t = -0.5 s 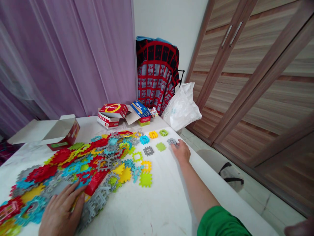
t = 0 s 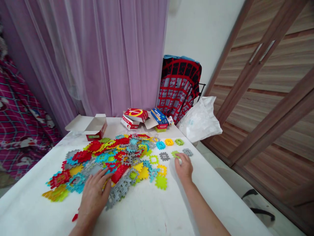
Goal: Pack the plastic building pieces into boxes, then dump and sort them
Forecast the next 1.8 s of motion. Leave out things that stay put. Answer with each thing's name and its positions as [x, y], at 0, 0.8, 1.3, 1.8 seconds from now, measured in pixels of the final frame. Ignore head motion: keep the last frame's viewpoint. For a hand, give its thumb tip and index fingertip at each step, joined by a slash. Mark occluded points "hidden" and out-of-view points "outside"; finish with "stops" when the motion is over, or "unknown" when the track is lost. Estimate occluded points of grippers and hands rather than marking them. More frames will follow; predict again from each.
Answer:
gray square building piece: hidden [149, 158] [161, 166] [168, 173]
right hand: [178, 158]/[175, 155] [152, 154]/[151, 155] [164, 163]/[163, 165] [172, 165]/[170, 165]

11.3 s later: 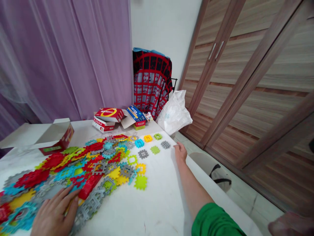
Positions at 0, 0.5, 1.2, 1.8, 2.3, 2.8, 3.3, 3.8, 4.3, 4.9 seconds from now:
gray square building piece: [126, 170] [126, 170] [128, 170] [130, 168] [130, 172] [132, 171] [146, 155] stops
right hand: [178, 145]/[177, 143] [158, 158]/[156, 157] [133, 177]/[131, 165] [134, 175]/[133, 163] [136, 175]/[135, 170] [134, 178]/[133, 166] [146, 158]/[150, 153] stops

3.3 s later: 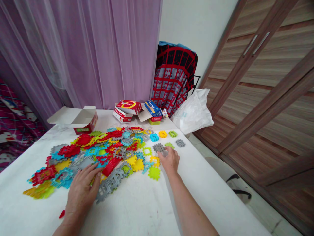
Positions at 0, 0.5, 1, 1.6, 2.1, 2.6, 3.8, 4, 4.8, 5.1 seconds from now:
right hand: [160, 152]/[164, 148] [158, 152]/[162, 148] [158, 152]/[162, 148] [158, 152]/[162, 148] [158, 153]/[162, 147] [159, 152]/[162, 146] [158, 153]/[162, 147] [158, 152]/[162, 147] [158, 152]/[156, 151] [147, 156]/[146, 155]

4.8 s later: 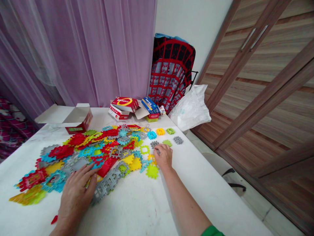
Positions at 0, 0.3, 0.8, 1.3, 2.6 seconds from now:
lime green square frame piece: [145, 149] [143, 150] [147, 151] [147, 161] [174, 158]
right hand: [155, 150]/[153, 149] [144, 154]/[143, 153] [149, 150]/[147, 151] [155, 156]/[154, 163] [178, 159]/[177, 160]

